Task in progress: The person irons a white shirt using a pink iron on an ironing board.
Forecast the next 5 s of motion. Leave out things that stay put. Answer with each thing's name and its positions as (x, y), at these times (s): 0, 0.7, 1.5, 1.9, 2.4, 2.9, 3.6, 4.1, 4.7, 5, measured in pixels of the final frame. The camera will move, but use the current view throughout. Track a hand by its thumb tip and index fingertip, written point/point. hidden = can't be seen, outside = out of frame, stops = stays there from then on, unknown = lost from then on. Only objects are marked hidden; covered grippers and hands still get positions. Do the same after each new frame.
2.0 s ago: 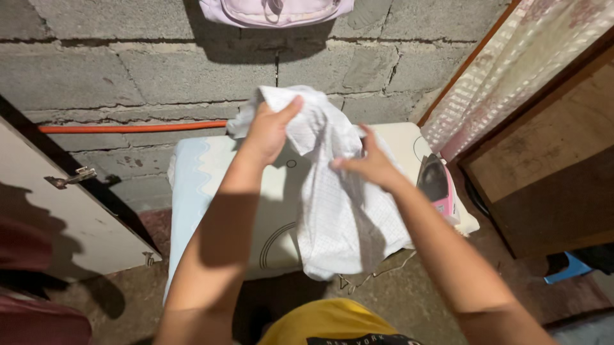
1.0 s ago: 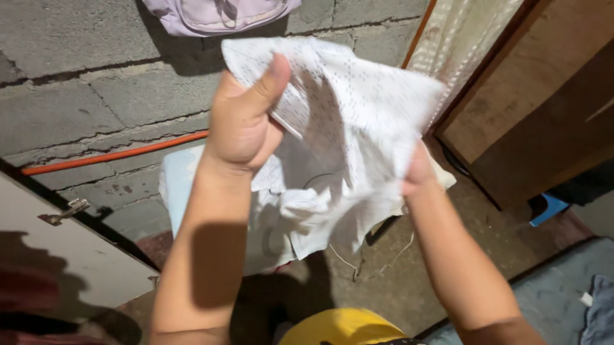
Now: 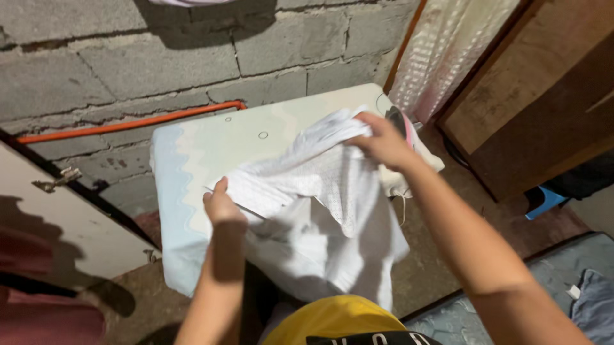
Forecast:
white patterned shirt: (321, 206) (288, 197) (259, 200) (274, 149) (283, 175) (268, 176) (267, 178) (255, 187) (247, 196) (259, 186)
left hand: (226, 175)/(218, 179) (274, 116)/(280, 122) (203, 86)/(216, 101) (147, 38)/(137, 37) (222, 201)/(205, 187) (161, 198)/(154, 207) (245, 168)/(242, 162) (189, 190)/(187, 179) (306, 195)/(307, 185) (345, 178)/(347, 170)
right hand: (349, 142)/(348, 130) (330, 203)/(325, 183) (357, 187)/(349, 188) (401, 73)/(401, 71) (354, 170)/(358, 172) (363, 155)/(371, 152) (364, 139)/(364, 135) (352, 146)/(354, 140) (360, 148)/(358, 146) (367, 110)/(367, 108)

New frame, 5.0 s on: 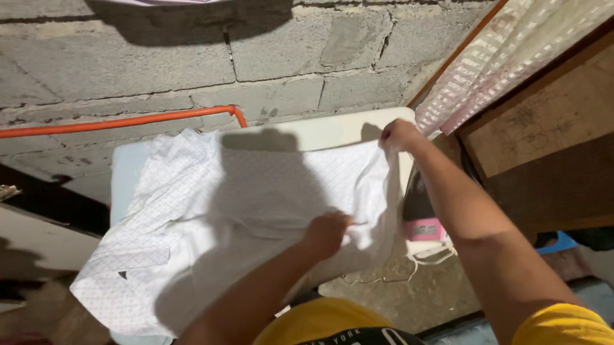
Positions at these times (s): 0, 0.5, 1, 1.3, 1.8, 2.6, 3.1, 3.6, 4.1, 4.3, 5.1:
white patterned shirt: (245, 225) (246, 223) (258, 210) (266, 211) (268, 204) (271, 209) (266, 210) (267, 208) (270, 216) (269, 212) (276, 195)
pink and white iron: (422, 209) (422, 209) (422, 209) (422, 209) (428, 204) (454, 154) (451, 162) stops
left hand: (345, 235)/(349, 224) (370, 230)/(381, 216) (303, 168)/(303, 160) (266, 150)/(263, 147) (259, 152)/(256, 148) (257, 153)/(256, 154) (242, 136)/(236, 138) (276, 144)/(268, 135) (294, 149)/(288, 149) (306, 147)/(300, 141) (374, 134)/(371, 130)
right hand: (384, 146)/(384, 142) (391, 131)/(390, 127) (392, 171)/(388, 167) (450, 257)/(449, 262) (440, 210)/(441, 206) (455, 169)/(465, 151) (451, 177)/(456, 164) (399, 228)/(402, 227) (415, 241)/(419, 230) (425, 236)/(428, 234) (414, 216)/(419, 218)

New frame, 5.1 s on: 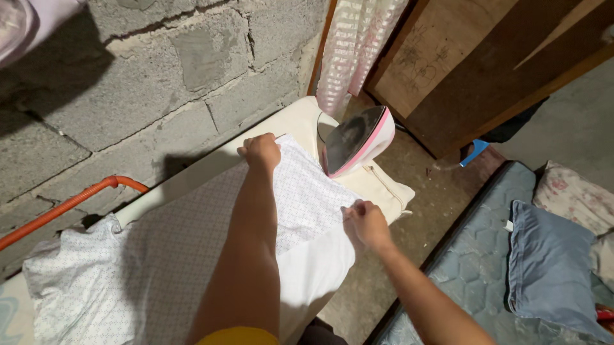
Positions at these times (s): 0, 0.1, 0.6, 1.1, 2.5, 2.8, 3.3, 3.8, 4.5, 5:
white patterned shirt: (201, 264) (201, 268) (203, 280) (205, 286) (198, 277) (194, 274) (193, 267) (191, 262) (214, 274) (204, 279)
pink and white iron: (360, 141) (360, 141) (360, 141) (360, 141) (414, 123) (430, 144) (423, 156) (322, 204) (349, 180) (281, 207)
left hand: (278, 145)/(274, 142) (278, 145)/(274, 139) (170, 204)/(165, 201) (238, 289)/(235, 276) (299, 178)/(310, 173) (307, 191)/(312, 184) (304, 146)/(298, 146) (281, 142)/(274, 136) (230, 187)/(217, 186) (200, 194)/(191, 194)
right hand: (352, 210)/(358, 208) (344, 210)/(354, 206) (370, 198)/(374, 192) (367, 194)/(367, 191) (427, 130)/(435, 118) (446, 147)/(455, 135) (435, 156)/(443, 144) (328, 200)/(332, 180) (344, 167)/(348, 152) (276, 189)/(284, 174)

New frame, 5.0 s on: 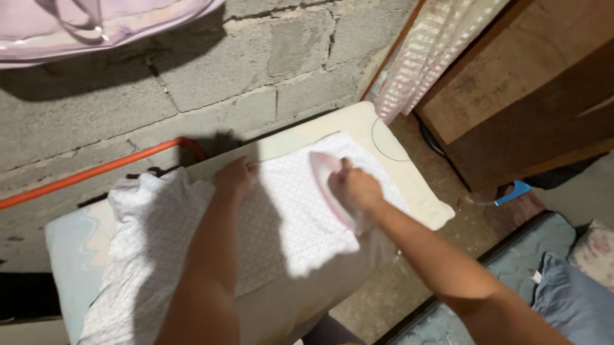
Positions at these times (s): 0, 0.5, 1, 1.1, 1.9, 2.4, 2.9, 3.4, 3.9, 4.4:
white patterned shirt: (245, 244) (251, 247) (239, 254) (241, 252) (229, 244) (236, 234) (248, 234) (243, 235) (240, 230) (242, 230)
pink and white iron: (339, 192) (368, 160) (326, 183) (348, 171) (453, 153) (472, 170) (475, 179) (462, 196) (454, 199) (444, 204)
left hand: (257, 167)/(248, 165) (209, 179)/(197, 176) (199, 170)/(187, 170) (199, 171)/(186, 169) (363, 206)/(364, 204) (402, 208)/(402, 206) (363, 152)/(357, 154) (339, 135)/(341, 134) (342, 132)/(341, 134) (346, 135)/(343, 129)
right hand: (335, 175)/(342, 164) (365, 144)/(377, 134) (326, 169)/(333, 153) (346, 154)/(354, 142) (466, 158)/(470, 152) (488, 172)/(492, 173) (490, 182)/(494, 180) (476, 196)/(480, 192) (466, 197)/(468, 191) (458, 201)/(459, 193)

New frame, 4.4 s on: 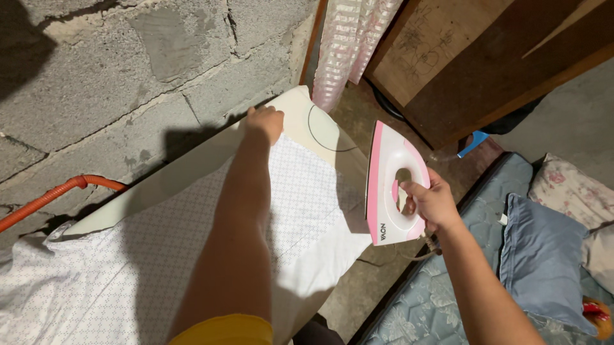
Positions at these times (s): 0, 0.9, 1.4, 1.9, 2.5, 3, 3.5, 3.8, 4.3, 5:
white patterned shirt: (182, 259) (192, 266) (203, 265) (203, 273) (202, 277) (187, 278) (194, 280) (189, 278) (195, 275) (165, 293)
pink and white iron: (396, 186) (282, 193) (295, 172) (283, 168) (183, 235) (260, 183) (295, 157) (273, 201) (222, 288) (335, 186)
left hand: (283, 129)/(279, 122) (225, 171)/(213, 168) (180, 179)/(171, 181) (143, 193)/(141, 196) (118, 203)/(118, 198) (114, 206)/(112, 203) (169, 212)/(163, 204) (218, 270)/(218, 273) (168, 257)/(170, 249) (250, 240)/(254, 233)
right hand: (405, 185)/(406, 175) (283, 183)/(287, 165) (291, 165)/(298, 144) (278, 160)/(285, 140) (171, 223)/(180, 203) (253, 169)/(261, 151) (292, 147)/(297, 129) (275, 197)/(269, 178) (215, 282)/(205, 257) (332, 176)/(345, 160)

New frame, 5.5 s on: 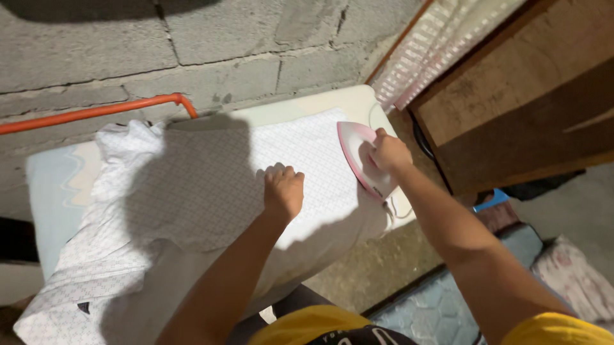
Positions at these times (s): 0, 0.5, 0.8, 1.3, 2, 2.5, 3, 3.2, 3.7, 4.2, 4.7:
white patterned shirt: (211, 211) (211, 211) (211, 211) (218, 229) (216, 222) (201, 241) (211, 241) (216, 247) (212, 245) (199, 255) (197, 255)
pink and white iron: (366, 159) (342, 147) (301, 152) (234, 173) (214, 168) (234, 201) (250, 198) (251, 199) (229, 222) (212, 214) (200, 254)
left hand: (294, 187)/(295, 185) (251, 202)/(248, 191) (211, 192)/(200, 183) (122, 155)/(108, 156) (127, 197)/(106, 199) (88, 232)/(86, 235) (154, 259)/(158, 252) (125, 271)/(125, 271) (112, 286)/(111, 281) (109, 283)/(113, 287) (102, 282)/(105, 278)
right hand: (371, 151)/(378, 138) (343, 140)/(345, 122) (302, 147)/(302, 130) (236, 165)/(235, 145) (214, 161)/(211, 140) (234, 197)/(226, 173) (249, 194)/(244, 175) (250, 194)/(243, 175) (236, 217)/(221, 196) (225, 213)/(208, 193) (206, 250)/(187, 231)

